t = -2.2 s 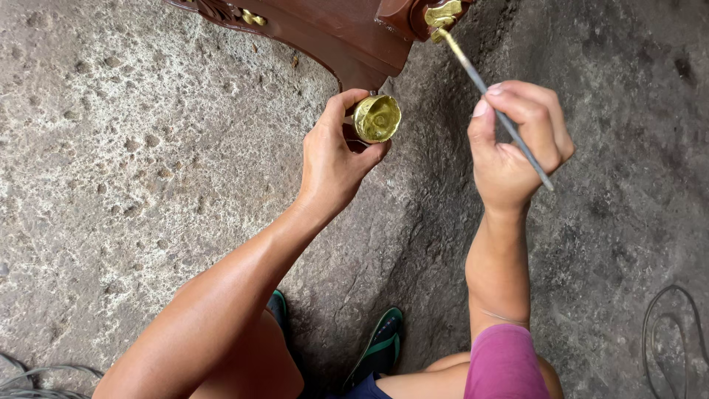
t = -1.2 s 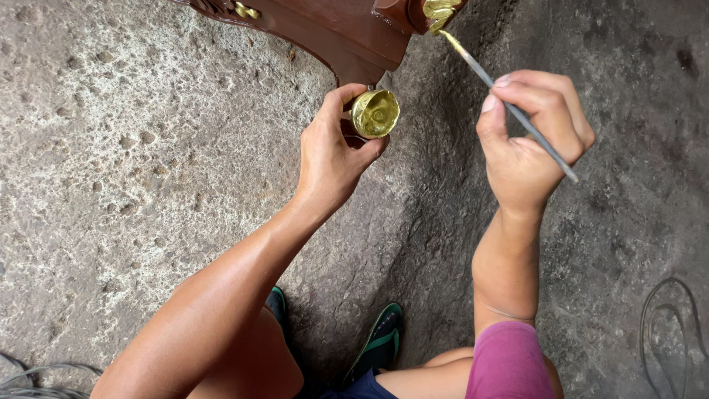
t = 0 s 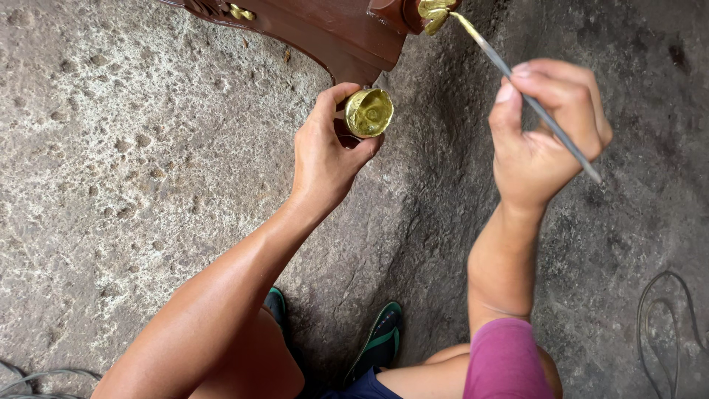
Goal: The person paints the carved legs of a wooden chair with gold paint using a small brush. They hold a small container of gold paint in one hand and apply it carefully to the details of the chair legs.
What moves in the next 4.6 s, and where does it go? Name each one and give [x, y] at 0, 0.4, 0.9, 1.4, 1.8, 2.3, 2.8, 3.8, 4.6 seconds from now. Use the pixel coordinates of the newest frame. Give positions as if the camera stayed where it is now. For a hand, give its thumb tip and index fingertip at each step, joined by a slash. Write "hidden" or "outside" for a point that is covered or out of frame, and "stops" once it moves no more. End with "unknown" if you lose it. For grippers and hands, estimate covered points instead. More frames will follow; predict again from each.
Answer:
small cup of gold paint: [368, 113] [362, 112] [360, 110] [355, 108] [358, 108] [358, 108] [361, 105] [325, 141] [341, 174]
thin grey paintbrush: [527, 96] [469, 111] [460, 105] [460, 127] [447, 116] [485, 113] [519, 98] [517, 95] [527, 79]
left hand: [381, 132]/[355, 89] [376, 134]/[349, 89] [374, 133]/[346, 87] [370, 127]/[344, 85] [373, 127]/[346, 83] [373, 129]/[346, 85] [374, 128]/[349, 83] [333, 167]/[318, 110] [350, 193]/[333, 145]
right hand: [513, 82]/[521, 83] [466, 117]/[476, 119] [456, 114]/[463, 113] [456, 129]/[469, 126] [440, 114]/[452, 113] [473, 108]/[485, 107] [503, 79]/[515, 78] [500, 87]/[519, 72] [510, 76]/[526, 63]

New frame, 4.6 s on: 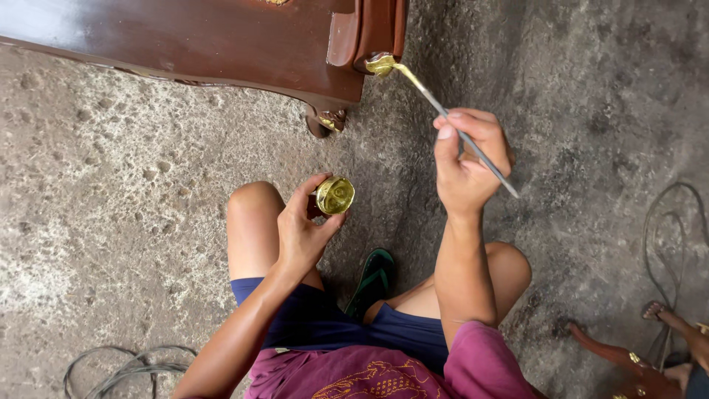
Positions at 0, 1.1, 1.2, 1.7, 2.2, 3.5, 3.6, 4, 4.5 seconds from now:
small cup of gold paint: [333, 196] [425, 194] [424, 193] [411, 192] [361, 191] [335, 205] stops
thin grey paintbrush: [458, 129] [528, 230] [519, 228] [502, 222] [494, 161] [447, 119] [446, 118] [440, 126] [465, 121]
left hand: [344, 209]/[323, 175] [434, 209]/[416, 170] [432, 209]/[414, 169] [422, 208]/[402, 169] [379, 208]/[349, 170] [354, 221]/[326, 188] [354, 221]/[326, 188] [350, 221]/[323, 189] [348, 221]/[320, 188]
right hand: [445, 125]/[454, 118] [500, 218]/[516, 212] [488, 215]/[505, 210] [479, 213]/[489, 208] [496, 164]/[496, 158] [443, 117]/[447, 113] [444, 119]/[447, 113] [441, 126]/[441, 123] [467, 113]/[460, 120]

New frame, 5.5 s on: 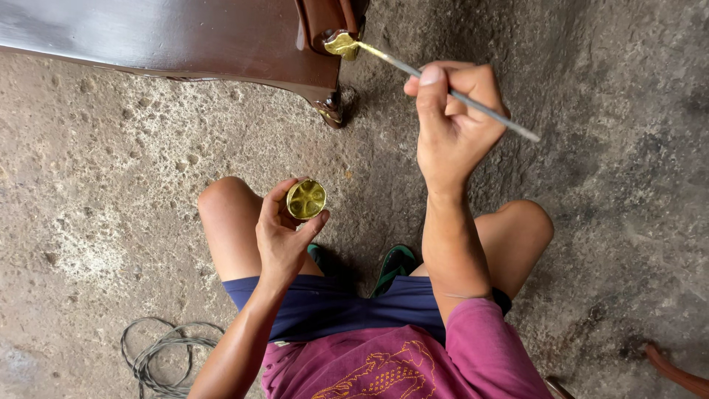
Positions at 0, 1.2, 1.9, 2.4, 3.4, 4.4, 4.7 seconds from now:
small cup of gold paint: [306, 199] [320, 178] [316, 179] [309, 188] [308, 190] [310, 193] [310, 196]
thin grey paintbrush: [449, 91] [396, 205] [460, 140] [432, 115] [426, 110] [422, 122] [425, 121]
left hand: [325, 215]/[297, 180] [334, 196]/[303, 154] [331, 196]/[301, 157] [324, 203]/[297, 166] [326, 205]/[297, 169] stops
right hand: [432, 71]/[437, 92] [371, 199]/[379, 194] [448, 137]/[463, 129] [417, 109]/[428, 100] [413, 105]/[423, 99] [411, 118]/[420, 114] [419, 119]/[428, 112]

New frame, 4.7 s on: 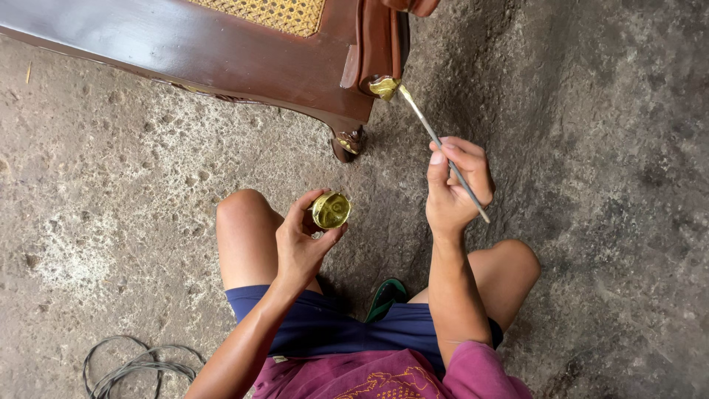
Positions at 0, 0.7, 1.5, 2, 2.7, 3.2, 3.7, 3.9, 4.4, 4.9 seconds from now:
small cup of gold paint: [330, 211] [325, 211] [345, 195] [349, 194] [323, 190] [316, 205] [321, 206] stops
thin grey paintbrush: [444, 153] [437, 151] [413, 228] [418, 227] [470, 160] [444, 143] stops
left hand: [343, 224]/[322, 190] [339, 225]/[317, 190] [356, 210]/[337, 173] [360, 209]/[339, 172] [342, 208]/[316, 170] [334, 222]/[309, 188] [339, 223]/[315, 189] stops
right hand: [439, 151]/[448, 145] [433, 153]/[443, 149] [394, 218]/[404, 216] [400, 220]/[410, 216] [475, 159]/[474, 157] [441, 144]/[447, 139] [433, 138]/[440, 134] stops

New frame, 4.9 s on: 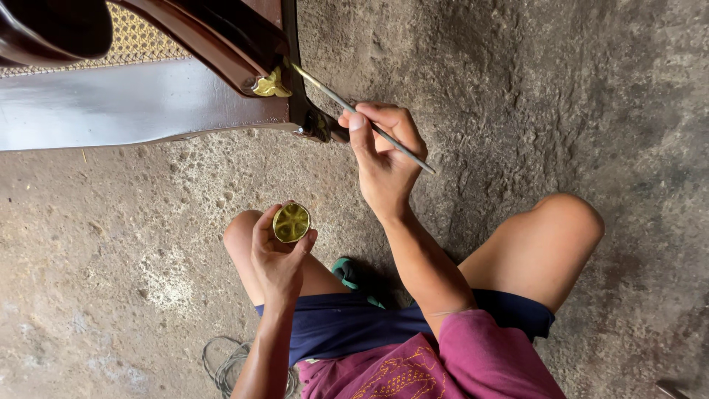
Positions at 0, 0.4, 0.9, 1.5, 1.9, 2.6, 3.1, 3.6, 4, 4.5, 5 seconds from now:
small cup of gold paint: [290, 223] [291, 223] [292, 224] [294, 223] [294, 223] [286, 218] [293, 195] [288, 201] [287, 203] [277, 198] [273, 212]
thin grey paintbrush: [362, 119] [361, 119] [358, 126] [356, 132] [350, 142] [362, 150] [338, 236] [336, 233] [341, 231] [374, 198] [382, 136]
left hand: [315, 234]/[281, 207] [315, 234]/[282, 207] [315, 234]/[283, 207] [317, 236]/[285, 208] [316, 235]/[283, 207] [308, 229]/[275, 201] [312, 207]/[273, 177] [307, 212]/[268, 183] [306, 214]/[266, 186] [298, 208]/[259, 178] [299, 224]/[259, 193]
right hand: [354, 119]/[360, 111] [352, 123]/[358, 116] [351, 127]/[354, 119] [349, 139]/[353, 132] [349, 151]/[356, 143] [358, 152]/[366, 144] [323, 230]/[327, 224] [316, 224]/[322, 219] [322, 223]/[328, 220] [370, 198]/[373, 194] [379, 133]/[380, 129]

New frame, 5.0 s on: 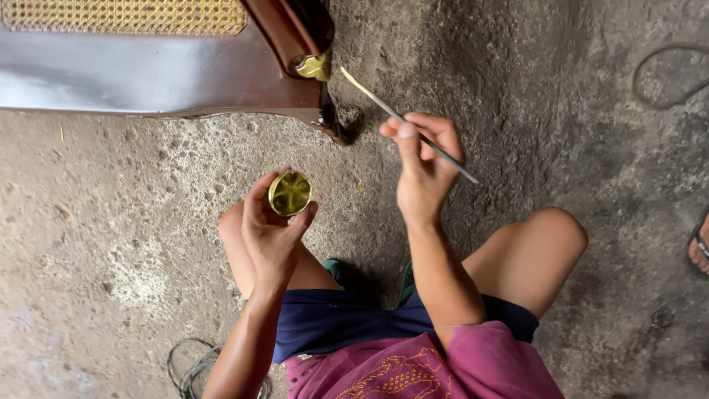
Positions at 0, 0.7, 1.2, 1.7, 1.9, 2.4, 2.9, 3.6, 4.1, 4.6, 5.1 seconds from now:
small cup of gold paint: [289, 193] [288, 188] [191, 46] [194, 42] [190, 47] [188, 39] stops
thin grey paintbrush: [409, 125] [430, 115] [426, 130] [392, 126] [386, 123] [387, 119] [378, 125] [384, 118] [383, 124] [372, 131] [374, 133]
left hand: [313, 207]/[277, 173] [307, 203]/[274, 172] [222, 57]/[174, 33] [224, 42]/[177, 29] [223, 44]/[177, 35] [219, 44]/[172, 33] stops
right hand: [407, 122]/[408, 119] [430, 119]/[441, 107] [428, 133]/[435, 126] [387, 129]/[395, 123] [380, 125]/[388, 119] [380, 121]/[387, 113] [374, 122]/[378, 117] [380, 113]/[381, 110] [375, 128]/[382, 123] [366, 136]/[376, 127] [366, 133]/[376, 123]

